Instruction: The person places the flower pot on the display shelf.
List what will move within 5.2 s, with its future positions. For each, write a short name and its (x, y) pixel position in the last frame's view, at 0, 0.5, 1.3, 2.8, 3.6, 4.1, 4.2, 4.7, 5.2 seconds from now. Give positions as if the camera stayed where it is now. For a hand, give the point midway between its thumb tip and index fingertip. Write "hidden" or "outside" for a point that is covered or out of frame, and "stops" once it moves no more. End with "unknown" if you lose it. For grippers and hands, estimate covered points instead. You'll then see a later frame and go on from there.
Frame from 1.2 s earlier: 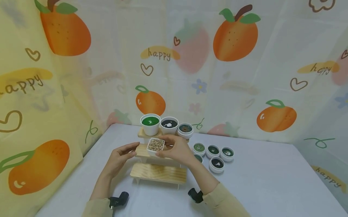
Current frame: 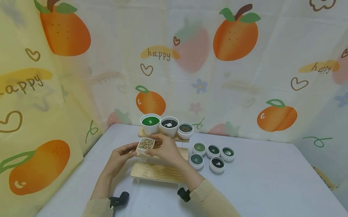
right hand: (145, 144) (145, 144) (153, 147) (188, 151) (208, 151) (214, 153) (214, 154) (214, 159) (214, 162)

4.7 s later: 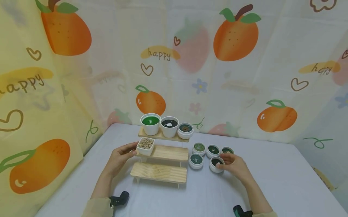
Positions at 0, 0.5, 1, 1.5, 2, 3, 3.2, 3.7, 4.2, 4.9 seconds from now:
round white pot with black top: (217, 164) (217, 164) (217, 164) (217, 163) (215, 160) (206, 152) (204, 151) (194, 153) (181, 152) (168, 148)
right hand: (214, 159) (214, 162) (214, 163) (214, 162) (212, 158) (204, 151) (201, 150) (191, 151) (178, 151) (165, 148)

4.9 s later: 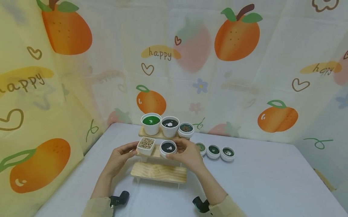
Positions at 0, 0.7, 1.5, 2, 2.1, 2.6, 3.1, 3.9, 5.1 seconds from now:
right hand: (166, 148) (162, 147) (162, 147) (166, 147) (167, 147) (175, 149) (184, 149) (193, 152) (194, 159)

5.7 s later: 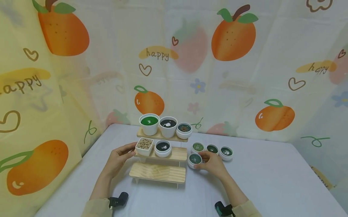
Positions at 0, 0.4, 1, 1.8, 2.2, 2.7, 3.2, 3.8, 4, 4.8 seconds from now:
round white pot with teal top: (195, 160) (195, 160) (193, 159) (193, 160) (190, 158) (192, 160) (196, 155) (194, 149) (190, 150) (181, 150)
right hand: (192, 160) (193, 160) (192, 160) (190, 160) (189, 159) (189, 160) (193, 154) (191, 148) (187, 149) (178, 149)

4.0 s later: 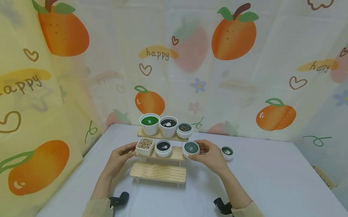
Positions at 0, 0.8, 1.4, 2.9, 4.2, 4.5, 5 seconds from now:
round white pot with teal top: (191, 149) (182, 150) stops
right hand: (188, 148) (179, 149) (180, 149) (224, 144) (223, 151) (223, 150) (224, 145)

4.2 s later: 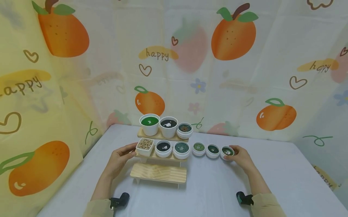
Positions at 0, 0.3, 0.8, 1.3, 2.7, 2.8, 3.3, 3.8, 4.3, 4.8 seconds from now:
round white pot with green and white patterned top: (227, 153) (228, 152) (229, 147) (222, 144) (163, 162) (158, 163) (144, 169) stops
right hand: (223, 151) (223, 150) (224, 145) (217, 142) (159, 161) (154, 163) (139, 168) stops

